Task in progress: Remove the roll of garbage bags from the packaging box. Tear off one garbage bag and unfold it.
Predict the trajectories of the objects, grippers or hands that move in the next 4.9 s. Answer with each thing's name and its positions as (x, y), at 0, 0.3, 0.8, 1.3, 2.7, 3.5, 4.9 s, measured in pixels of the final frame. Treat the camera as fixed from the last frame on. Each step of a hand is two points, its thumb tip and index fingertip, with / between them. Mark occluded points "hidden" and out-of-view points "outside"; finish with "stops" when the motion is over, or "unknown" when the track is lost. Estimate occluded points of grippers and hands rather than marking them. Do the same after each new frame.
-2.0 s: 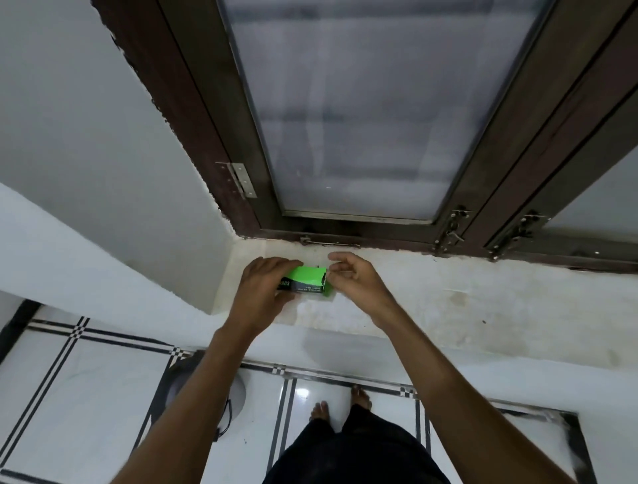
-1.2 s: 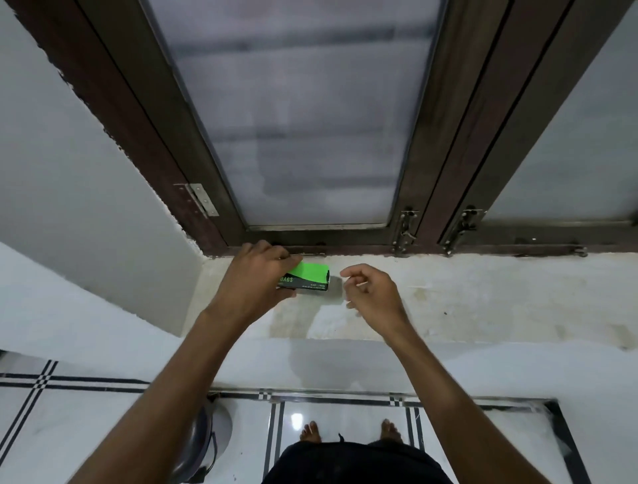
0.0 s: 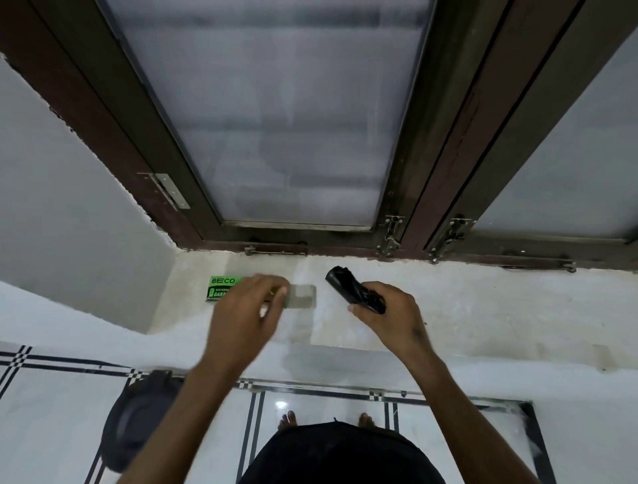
roll of black garbage bags: (354, 289) (354, 289) (353, 296) (370, 304) (374, 294) (371, 289) (354, 278)
single black garbage bag: hidden hidden (450, 287) (477, 317) (539, 310) (526, 309) (580, 316)
left hand: (287, 293)/(288, 286) (336, 273)/(368, 284) (379, 280)/(380, 282) (395, 286)/(398, 290) (386, 278)/(397, 282) (373, 278)/(384, 271) (357, 266)/(360, 265)
right hand: (352, 306)/(359, 288) (373, 286)/(360, 286) (537, 278)/(515, 300) (495, 284)/(500, 265) (402, 285)/(412, 294) (386, 270)/(392, 278) (422, 276)/(435, 267)

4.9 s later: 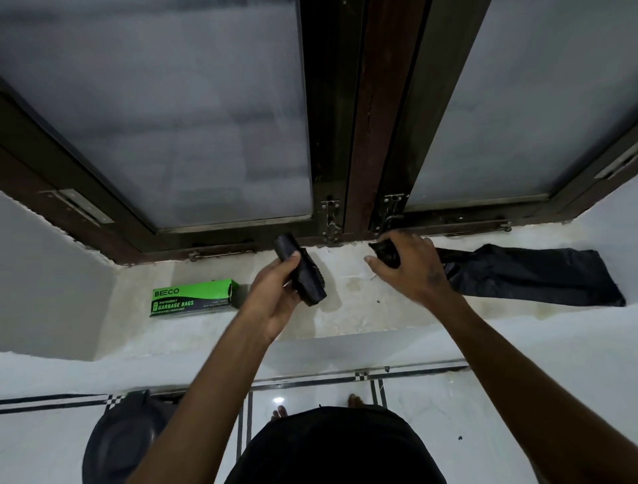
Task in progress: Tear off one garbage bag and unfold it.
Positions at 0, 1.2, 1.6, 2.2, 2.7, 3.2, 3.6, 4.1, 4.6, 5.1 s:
green and black garbage bag box: (192, 298) (198, 297) (214, 295) (201, 292) (199, 295) (162, 293) stops
roll of black garbage bags: (300, 269) (267, 285) (246, 289) hidden hidden hidden hidden hidden hidden hidden
single black garbage bag: (503, 273) (428, 273) (428, 273) (428, 273) (428, 273) (428, 273) (428, 273) (485, 276) (491, 307) outside
left hand: (301, 257)/(306, 255) (206, 315)/(195, 278) (214, 314)/(204, 280) (204, 308)/(193, 278) (205, 311)/(193, 279) (163, 314)/(152, 279) (290, 290)/(294, 285) (458, 303)/(468, 303) (507, 405)/(481, 374) outside
right hand: (368, 257)/(381, 246) (285, 297)/(279, 276) (251, 300)/(250, 280) (270, 274)/(259, 264) (234, 291)/(224, 283) (210, 298)/(201, 277) (355, 271)/(343, 260) (546, 298)/(548, 293) (498, 333)/(503, 344) outside/(353, 469)

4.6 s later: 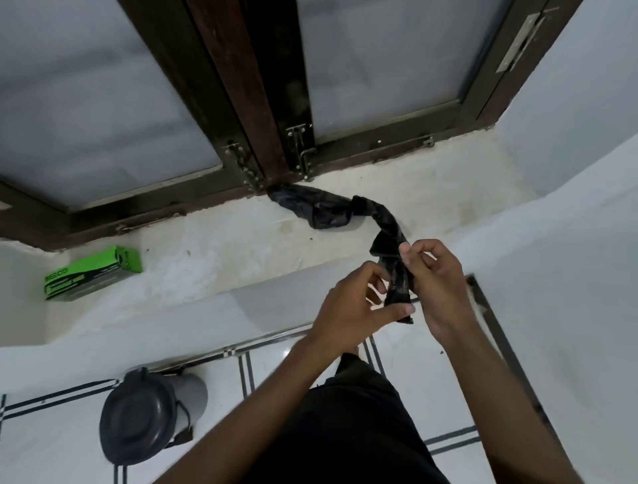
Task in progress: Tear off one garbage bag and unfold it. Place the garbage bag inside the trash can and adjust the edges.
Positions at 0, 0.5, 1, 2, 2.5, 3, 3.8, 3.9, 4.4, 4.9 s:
single black garbage bag: (377, 220) (239, 426) outside outside outside outside outside outside outside outside
left hand: (412, 309)/(393, 287) (249, 409)/(252, 420) outside outside outside outside outside outside outside outside
right hand: (403, 246)/(410, 255) (260, 449)/(275, 388) outside outside outside outside outside/(6, 462) outside outside outside

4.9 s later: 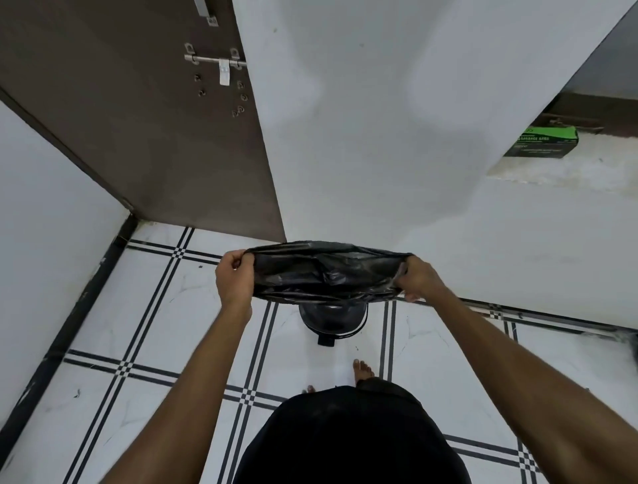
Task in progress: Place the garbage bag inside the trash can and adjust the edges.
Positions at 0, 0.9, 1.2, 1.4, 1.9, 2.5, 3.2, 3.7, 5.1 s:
single black garbage bag: (327, 272) (293, 344) (300, 336) (308, 315) (322, 297) (331, 310) (338, 310) (345, 300) (333, 292)
left hand: (248, 257)/(251, 257) (216, 317)/(221, 310) (221, 322)/(220, 317) (220, 320)/(232, 317) (255, 314)/(267, 301) (294, 318)/(301, 314) (304, 297)/(311, 288) (314, 284)/(312, 290) (295, 287)/(296, 281)
right hand: (398, 278)/(399, 268) (367, 318)/(364, 323) (383, 322)/(368, 313) (382, 320)/(373, 303) (376, 317)/(375, 303) (369, 351)/(369, 338) (372, 311)/(372, 310) (378, 308)/(372, 293) (366, 298)/(364, 297)

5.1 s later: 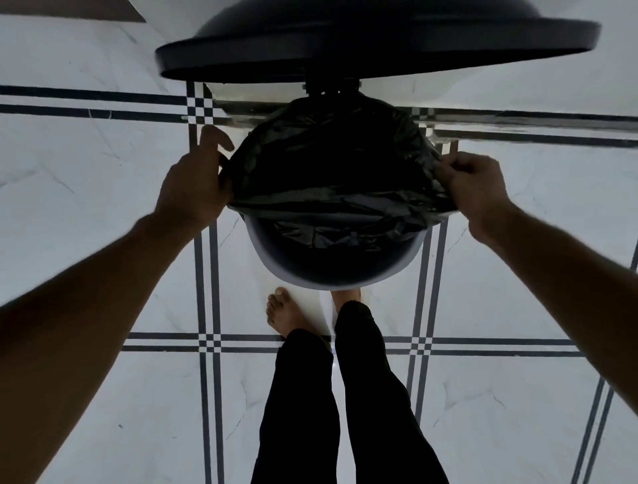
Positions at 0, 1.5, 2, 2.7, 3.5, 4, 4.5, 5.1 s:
single black garbage bag: (337, 172) (350, 192) (354, 191) (349, 188) (347, 192) (345, 193) (345, 194) (342, 187)
left hand: (217, 175)/(215, 153) (262, 215)/(256, 182) (258, 234)/(254, 194) (262, 250)/(249, 208) (261, 250)/(245, 210) (248, 213)/(249, 179) (260, 136)/(255, 140) (278, 114)/(274, 118)
right hand: (434, 171)/(432, 173) (415, 271)/(416, 246) (416, 272)/(416, 245) (400, 261)/(423, 231) (407, 250)/(427, 218) (434, 253)/(423, 249) (414, 180)/(407, 162) (399, 130)/(405, 94)

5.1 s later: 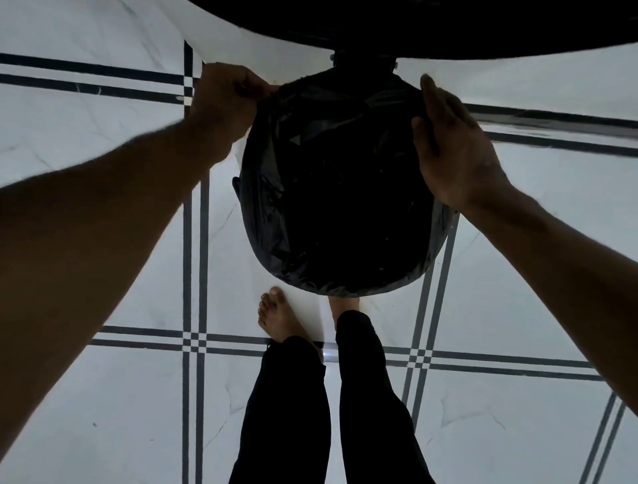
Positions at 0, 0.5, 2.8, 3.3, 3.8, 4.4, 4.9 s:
single black garbage bag: (347, 182) (350, 184) (326, 198) (350, 179) (345, 181) (343, 186) (333, 194)
left hand: (279, 94)/(274, 98) (258, 281)/(249, 274) (247, 219)/(253, 215) (244, 219)/(255, 216) (243, 217)/(251, 218) (247, 216)/(250, 221) (227, 181)/(222, 193)
right hand: (416, 118)/(427, 77) (410, 89)/(408, 104) unknown

